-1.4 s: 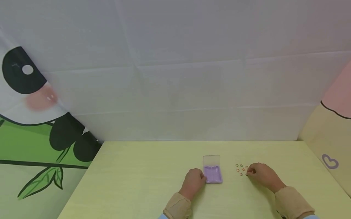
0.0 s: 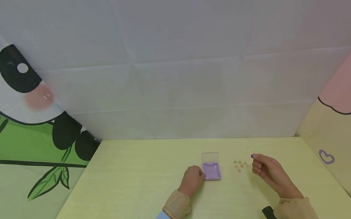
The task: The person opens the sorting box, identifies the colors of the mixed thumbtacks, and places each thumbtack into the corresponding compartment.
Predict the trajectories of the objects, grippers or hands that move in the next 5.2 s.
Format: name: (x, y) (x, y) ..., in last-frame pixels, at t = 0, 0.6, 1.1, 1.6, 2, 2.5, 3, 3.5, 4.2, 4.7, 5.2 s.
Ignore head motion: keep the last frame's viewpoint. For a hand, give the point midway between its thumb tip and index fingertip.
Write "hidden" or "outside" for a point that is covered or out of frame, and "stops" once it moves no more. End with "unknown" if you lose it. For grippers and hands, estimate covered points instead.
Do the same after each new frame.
purple thumbtack: (252, 156) (255, 151) (248, 138) (241, 130) (235, 132) (229, 141) (224, 151) (215, 157) (209, 150) (207, 146) (206, 147)
left hand: (198, 176) (199, 172) (201, 162) (202, 155) (201, 155) (200, 161) (199, 168) (198, 171) (200, 162) (200, 156) (201, 156)
right hand: (250, 159) (251, 153) (244, 141) (237, 134) (233, 136) (226, 146) (221, 154) (210, 159) (205, 151) (203, 147) (202, 148)

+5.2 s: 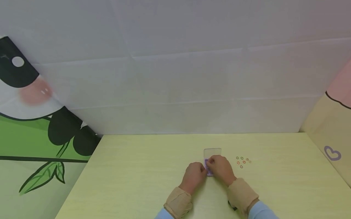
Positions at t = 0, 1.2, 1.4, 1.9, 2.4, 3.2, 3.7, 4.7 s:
purple thumbtack: (207, 163) (203, 179) stops
purple thumbtack: (241, 167) (241, 167) (241, 167) (241, 167) (241, 167) (241, 167) (237, 198) (235, 194)
left hand: (199, 172) (195, 185) (194, 188) (194, 188) (195, 184) (195, 184) (194, 188) (194, 188)
right hand: (203, 163) (205, 172) (209, 174) (227, 179) (240, 181) (237, 181) (237, 187) (233, 182)

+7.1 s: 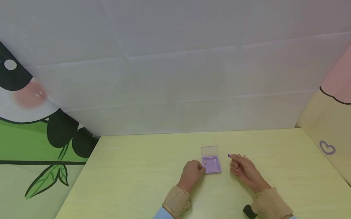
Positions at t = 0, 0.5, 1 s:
purple thumbtack: (229, 156) (222, 158) (217, 158)
right hand: (228, 159) (219, 159) (212, 157)

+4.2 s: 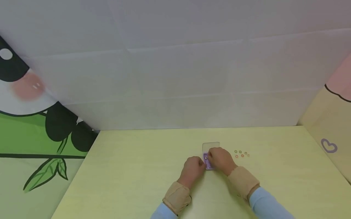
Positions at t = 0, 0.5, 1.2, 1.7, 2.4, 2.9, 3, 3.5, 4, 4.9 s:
purple thumbtack: (208, 158) (210, 148) stops
pink thumbtack: (237, 156) (237, 156) (237, 156) (237, 156) (236, 144) (237, 147) (237, 147) (238, 146) (238, 137) (238, 127)
left hand: (198, 166) (200, 160) (202, 154) (201, 153) (200, 158) (200, 161) (200, 161) (200, 161) (201, 156) (202, 151)
right hand: (205, 157) (212, 146) (234, 138) (232, 141) (231, 148) (233, 150) (233, 150) (233, 148) (234, 141) (232, 133)

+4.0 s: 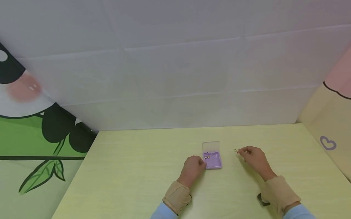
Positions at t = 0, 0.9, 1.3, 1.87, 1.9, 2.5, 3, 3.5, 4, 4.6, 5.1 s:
pink thumbtack: (237, 151) (238, 142) (237, 140) (239, 139) (239, 138) (241, 143) (241, 142) (237, 139) (233, 142) (227, 144) (224, 146)
right hand: (234, 151) (232, 143) (233, 142) (235, 142) (235, 142) (237, 146) (237, 145) (234, 144) (229, 145) (224, 148) (221, 148)

